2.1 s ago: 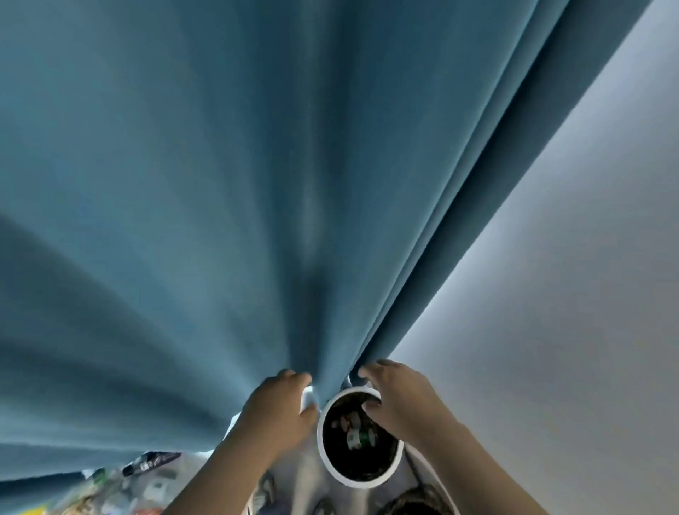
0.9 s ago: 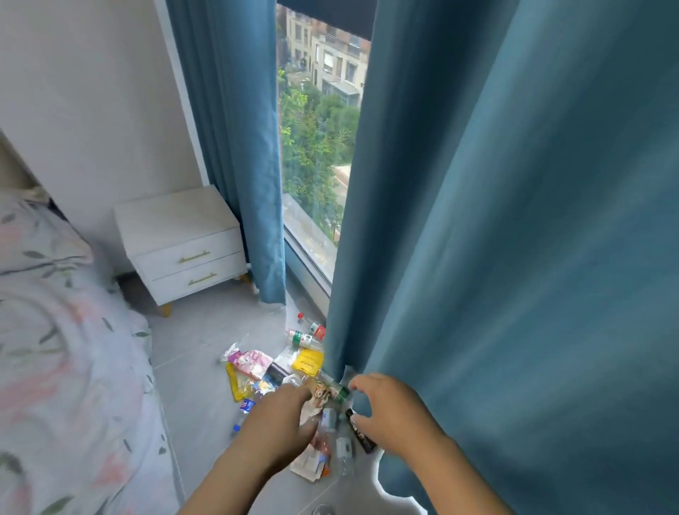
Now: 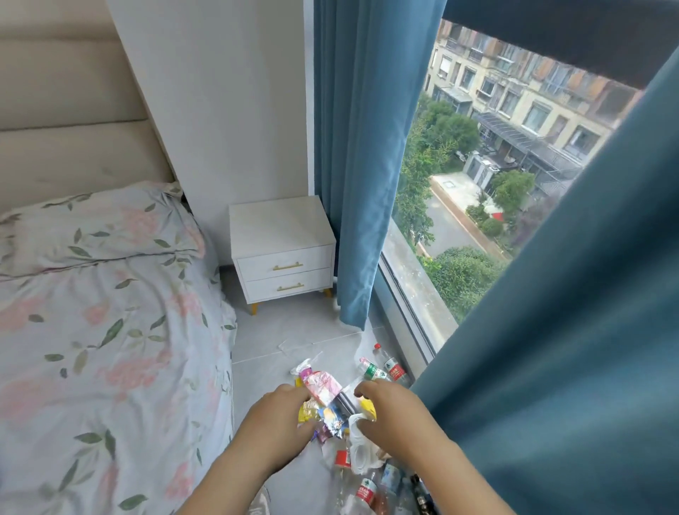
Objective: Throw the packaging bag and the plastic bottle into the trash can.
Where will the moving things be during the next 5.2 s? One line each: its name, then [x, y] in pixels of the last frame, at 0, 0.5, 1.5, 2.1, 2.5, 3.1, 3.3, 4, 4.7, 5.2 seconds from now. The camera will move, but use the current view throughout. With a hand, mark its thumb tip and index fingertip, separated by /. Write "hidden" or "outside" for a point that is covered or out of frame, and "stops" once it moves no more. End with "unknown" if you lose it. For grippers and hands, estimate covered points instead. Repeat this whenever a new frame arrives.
left hand: [318, 409]/[317, 387] [264, 337]/[269, 329] [294, 271]/[296, 269] [295, 288]/[297, 287] [296, 326]/[297, 322] [296, 358]/[293, 349] [300, 363]/[296, 353] [304, 368]/[307, 347] stops
right hand: [357, 413]/[351, 386] [309, 352]/[310, 334] [333, 297]/[335, 289] [340, 307]/[343, 304] [333, 339]/[338, 335] [315, 375]/[328, 366] [313, 378]/[326, 368] [304, 387]/[323, 372] [300, 384]/[322, 373] [306, 384]/[330, 370]

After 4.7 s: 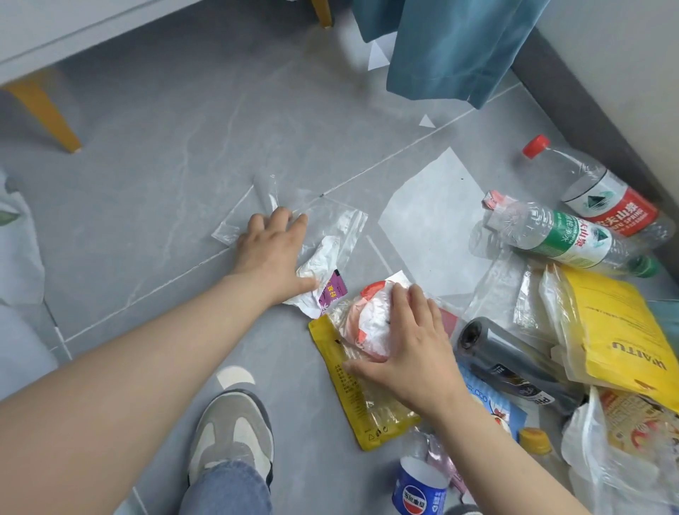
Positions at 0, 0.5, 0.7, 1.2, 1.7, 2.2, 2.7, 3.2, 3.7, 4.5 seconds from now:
clear bag with white and purple scraps: [321, 261] [321, 264] [322, 264] [330, 259] [321, 264] [328, 218] hidden hidden hidden hidden
pink and white packaging bag: [376, 316] [371, 318] [368, 323] [373, 325] [400, 307] [526, 248] hidden hidden hidden hidden
yellow and clear packaging bag: [359, 393] [359, 393] [355, 395] [357, 389] [370, 357] [466, 299] hidden hidden hidden hidden
left hand: [319, 279]/[304, 213] [322, 283]/[304, 212] [320, 283]/[303, 213] [317, 276]/[306, 241] [308, 271]/[292, 266] [314, 231]/[282, 216] unknown
right hand: [340, 360]/[393, 284] [353, 341]/[417, 269] [354, 341]/[406, 277] [377, 339]/[381, 316] [399, 318]/[379, 298] [538, 236]/[533, 211] unknown

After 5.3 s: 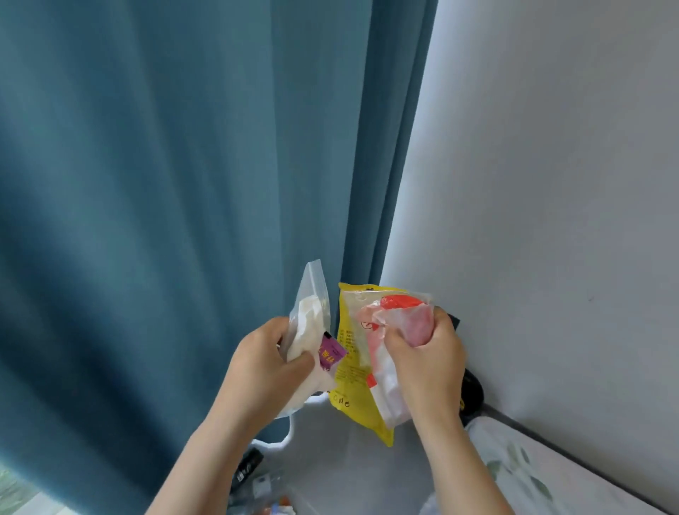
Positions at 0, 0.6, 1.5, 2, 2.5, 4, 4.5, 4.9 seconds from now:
clear bag with white and purple scraps: [311, 334] [421, 283] [434, 251] [423, 282] [413, 312] [437, 359] stops
pink and white packaging bag: [395, 327] [491, 298] [492, 264] [477, 276] [465, 315] [456, 385] [468, 368] [474, 371]
yellow and clear packaging bag: [359, 366] [457, 314] [470, 260] [466, 271] [455, 309] [460, 353] stops
left hand: [298, 348]/[283, 352] [410, 288]/[402, 287] [427, 254]/[418, 251] [419, 283]/[414, 282] [410, 314]/[408, 308] [434, 358]/[431, 354] stops
right hand: [389, 326]/[404, 314] [486, 298]/[501, 292] [496, 264]/[498, 262] [478, 274]/[482, 274] [467, 312]/[470, 311] [460, 380]/[467, 381] [473, 365]/[477, 369] [476, 367]/[479, 370]

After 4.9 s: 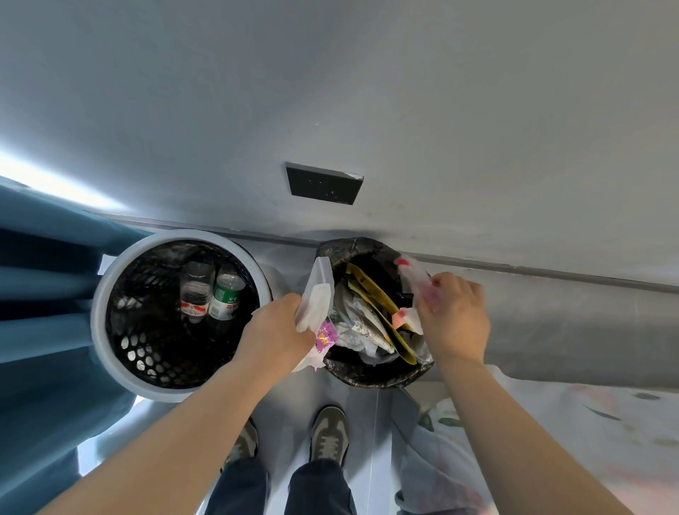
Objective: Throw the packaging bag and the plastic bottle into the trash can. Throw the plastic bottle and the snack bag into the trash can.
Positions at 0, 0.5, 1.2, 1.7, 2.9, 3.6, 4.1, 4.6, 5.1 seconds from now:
clear bag with white and purple scraps: [316, 313] [317, 317] [345, 349] [347, 322] [352, 347] [352, 347] [352, 347] hidden hidden
pink and white packaging bag: [416, 291] [391, 307] [412, 307] [412, 307] [412, 307] hidden hidden hidden hidden
left hand: [306, 325]/[295, 322] [305, 328]/[293, 326] [336, 347]/[329, 343] [344, 318]/[317, 309] [292, 363]/[298, 343] unknown
right hand: [423, 287]/[430, 289] [393, 314]/[388, 287] [407, 351]/[403, 327] [405, 344]/[403, 322] [400, 378]/[394, 345] unknown

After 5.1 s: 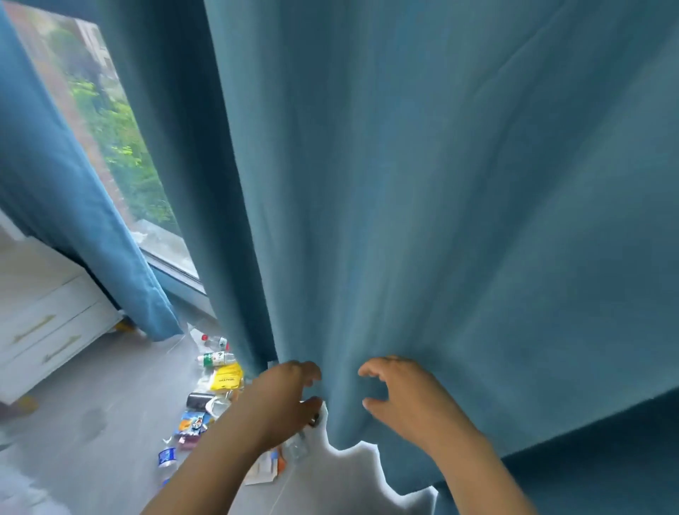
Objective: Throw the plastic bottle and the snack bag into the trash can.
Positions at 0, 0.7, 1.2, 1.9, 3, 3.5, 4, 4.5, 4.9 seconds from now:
blue-label Pepsi bottle: [167, 459] [167, 459] [167, 459] [167, 459] [167, 459] [167, 459] [164, 458] [149, 468] [112, 475]
blue cartoon snack bag: [192, 424] [192, 424] [192, 424] [192, 424] [192, 424] [192, 424] [184, 426] [182, 428] [150, 426]
left hand: [322, 391]/[326, 371] [117, 384]/[126, 368] [68, 379]/[71, 370] outside [137, 452]/[130, 453] [160, 457]/[147, 462] [168, 455]/[153, 463] [153, 467]/[143, 471] [120, 471]/[106, 480]
right hand: [365, 391]/[355, 363] [172, 362]/[156, 349] [124, 343]/[110, 338] [72, 358]/[66, 355] [169, 415]/[166, 408] [181, 425]/[176, 414] [177, 434]/[180, 414] [172, 427]/[172, 414] [142, 431]/[140, 422]

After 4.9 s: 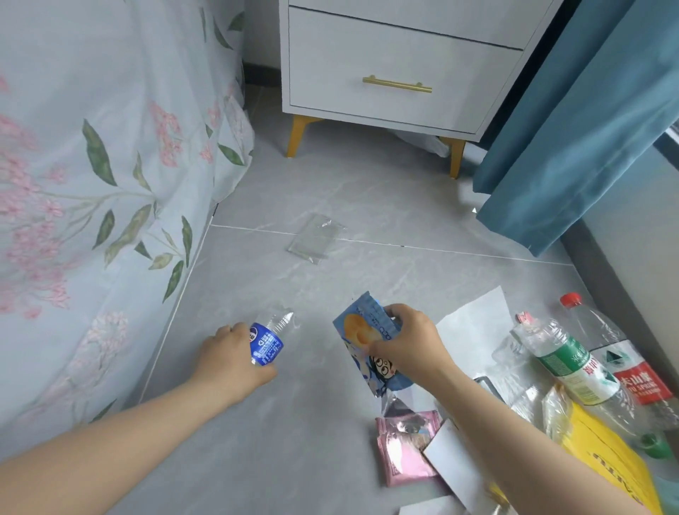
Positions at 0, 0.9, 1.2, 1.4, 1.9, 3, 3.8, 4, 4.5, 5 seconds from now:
blue-label Pepsi bottle: [262, 344] [266, 346] [263, 342] [265, 349] [264, 367] [266, 371] [263, 376] [279, 373] [337, 222] hidden
blue cartoon snack bag: [370, 345] [318, 291] [350, 369] [354, 408] [367, 367] [415, 473] [407, 435] [420, 407] [613, 244] hidden
small clear plastic wrapper: [315, 238] [325, 246] [354, 307] [363, 342] [359, 317] [368, 421] [398, 363] [437, 329] outside hidden
small pink foil wrapper: [408, 446] [408, 446] [408, 446] [408, 446] [408, 446] hidden [384, 464] [386, 428] [605, 158] hidden
left hand: [272, 362]/[248, 345] [271, 353]/[247, 341] [271, 356]/[246, 342] [272, 365]/[248, 348] [272, 387]/[248, 368] [272, 395]/[248, 372] [272, 401]/[247, 379] [288, 397]/[263, 384] [464, 141]/[362, 177] unknown
right hand: [364, 345]/[375, 322] [322, 278]/[330, 268] [350, 348]/[353, 323] [353, 391]/[362, 371] [357, 363]/[370, 339] [406, 459]/[408, 436] [411, 419]/[427, 416] [429, 390]/[435, 376] outside unknown

